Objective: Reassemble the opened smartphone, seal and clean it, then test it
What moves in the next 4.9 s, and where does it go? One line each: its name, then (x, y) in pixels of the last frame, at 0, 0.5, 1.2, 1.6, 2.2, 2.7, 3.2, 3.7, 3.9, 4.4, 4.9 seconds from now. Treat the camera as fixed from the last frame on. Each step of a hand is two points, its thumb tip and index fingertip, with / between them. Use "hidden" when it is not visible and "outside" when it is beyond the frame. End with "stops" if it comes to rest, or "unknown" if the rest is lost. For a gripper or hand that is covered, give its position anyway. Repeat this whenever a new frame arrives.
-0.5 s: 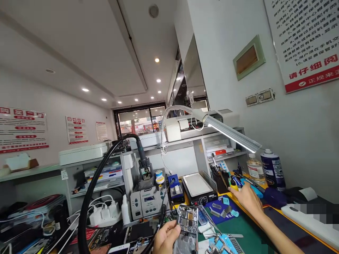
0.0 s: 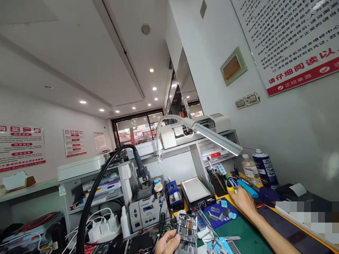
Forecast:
opened smartphone with exposed internals: (185, 240) (186, 241) (182, 248) (180, 250) (180, 248) (186, 239) (184, 246) (186, 245) stops
small yellow squeeze bottle: (231, 190) (228, 189) (225, 195) (224, 194) (217, 193) (212, 197) (207, 206) (207, 225) (207, 226) (204, 226) (202, 222)
right hand: (230, 191)/(233, 189) (228, 191)/(231, 188) (223, 195)/(226, 193) (221, 195)/(225, 194) (213, 193)/(215, 192) (209, 196)/(207, 197) (203, 209)/(202, 207) (204, 233)/(203, 227) (204, 236)/(202, 229) (202, 234)/(205, 230) (201, 230)/(199, 222)

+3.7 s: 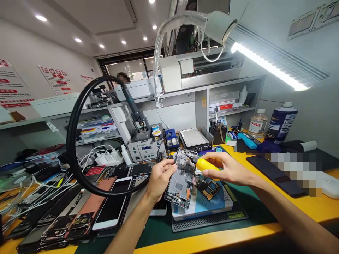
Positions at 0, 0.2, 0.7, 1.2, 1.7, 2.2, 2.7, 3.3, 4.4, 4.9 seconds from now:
opened smartphone with exposed internals: (182, 178) (181, 178) (182, 177) (182, 178) (180, 176) (183, 185) (181, 181) (186, 185) (205, 241) (205, 241)
small yellow squeeze bottle: (206, 167) (206, 168) (202, 167) (202, 164) (207, 155) (227, 140) (228, 140) (228, 140) hidden hidden
iPhone with purple lock screen: hidden hidden hidden hidden hidden hidden hidden (71, 64) (71, 64) (59, 81)
black phone case: hidden hidden hidden hidden hidden hidden hidden (71, 64) (71, 64) (59, 81)
left hand: (177, 163)/(178, 163) (178, 165)/(177, 163) (178, 164)/(177, 164) (178, 164)/(177, 163) (177, 163)/(176, 163) (177, 162)/(178, 164) (176, 162)/(177, 161) (179, 165)/(178, 166) (165, 156)/(159, 155) unknown
right hand: (202, 173)/(200, 167) (202, 175)/(200, 168) (199, 173)/(202, 170) (200, 171)/(197, 164) (204, 161)/(203, 158) (224, 139)/(223, 142) unknown

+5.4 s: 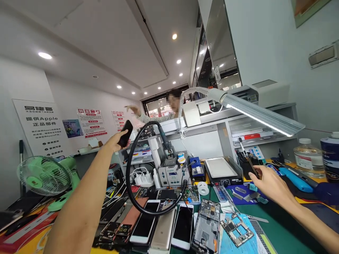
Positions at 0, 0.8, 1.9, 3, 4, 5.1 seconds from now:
iPhone with purple lock screen: (126, 133) (115, 161) (190, 201) (196, 207) (189, 180) (186, 181)
black phone case: (126, 133) (115, 163) (190, 203) (196, 209) (189, 182) (186, 183)
left hand: (127, 130)/(129, 132) (107, 157)/(125, 159) (173, 183)/(175, 186) (177, 186)/(180, 187) (185, 176)/(193, 175) (180, 174)/(193, 178)

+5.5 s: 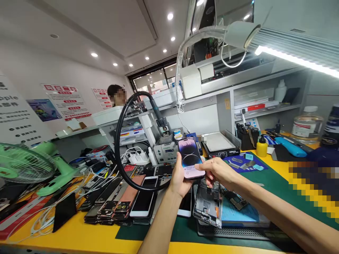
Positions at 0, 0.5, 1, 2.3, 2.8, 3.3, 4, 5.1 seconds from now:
iPhone with purple lock screen: (191, 158) (192, 159) (193, 159) (191, 165) (190, 160) (190, 161) (191, 161) (195, 156)
black phone case: (191, 159) (192, 160) (192, 161) (187, 170) (186, 162) (186, 164) (185, 171) (169, 170)
left hand: (181, 151)/(198, 154) (181, 152)/(200, 155) (183, 152)/(199, 156) (182, 156)/(188, 154) (191, 160)/(186, 151) (192, 162)/(187, 150) (189, 162)/(184, 150) (163, 158)/(173, 153)
right hand: (194, 167)/(210, 177) (196, 166)/(207, 175) (197, 167)/(209, 176) (194, 166)/(197, 180) (192, 177)/(196, 171) (193, 180)/(196, 173) (194, 179)/(199, 178) (200, 173)/(205, 154)

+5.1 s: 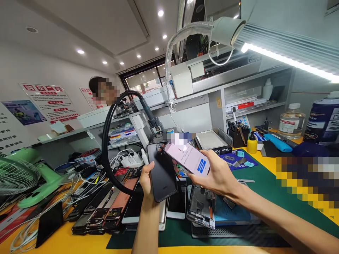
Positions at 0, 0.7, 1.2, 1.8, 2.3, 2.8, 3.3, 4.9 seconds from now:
iPhone with purple lock screen: (187, 157) (191, 158) (193, 154) (184, 161) (188, 161) (187, 163) (186, 163) (193, 152)
black phone case: (162, 171) (156, 193) (106, 204) (123, 195) stops
left hand: (154, 161)/(164, 155) (149, 183)/(153, 177) (101, 192)/(101, 193) (167, 178)/(165, 157) (175, 163)/(189, 145) (175, 164)/(187, 144) (174, 164)/(188, 148) unknown
right hand: (192, 173)/(197, 154) (191, 173)/(198, 152) (189, 168)/(198, 152) (189, 180)/(195, 157) (190, 181)/(196, 148) (192, 182)/(193, 148) (188, 182)/(194, 149) (191, 169)/(198, 145)

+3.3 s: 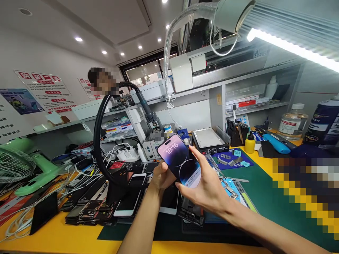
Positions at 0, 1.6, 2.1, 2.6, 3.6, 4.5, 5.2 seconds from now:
iPhone with purple lock screen: (180, 161) (188, 150) (187, 149) (189, 149) (193, 146) stops
dark smartphone with square corners: hidden hidden hidden (85, 214) (153, 186) (148, 191) (152, 197)
right hand: (181, 180)/(189, 146) (185, 166)/(194, 142) (187, 169)/(194, 144) (189, 167)/(196, 143) (189, 164)/(200, 142) (187, 166)/(198, 143) (187, 166)/(198, 143)

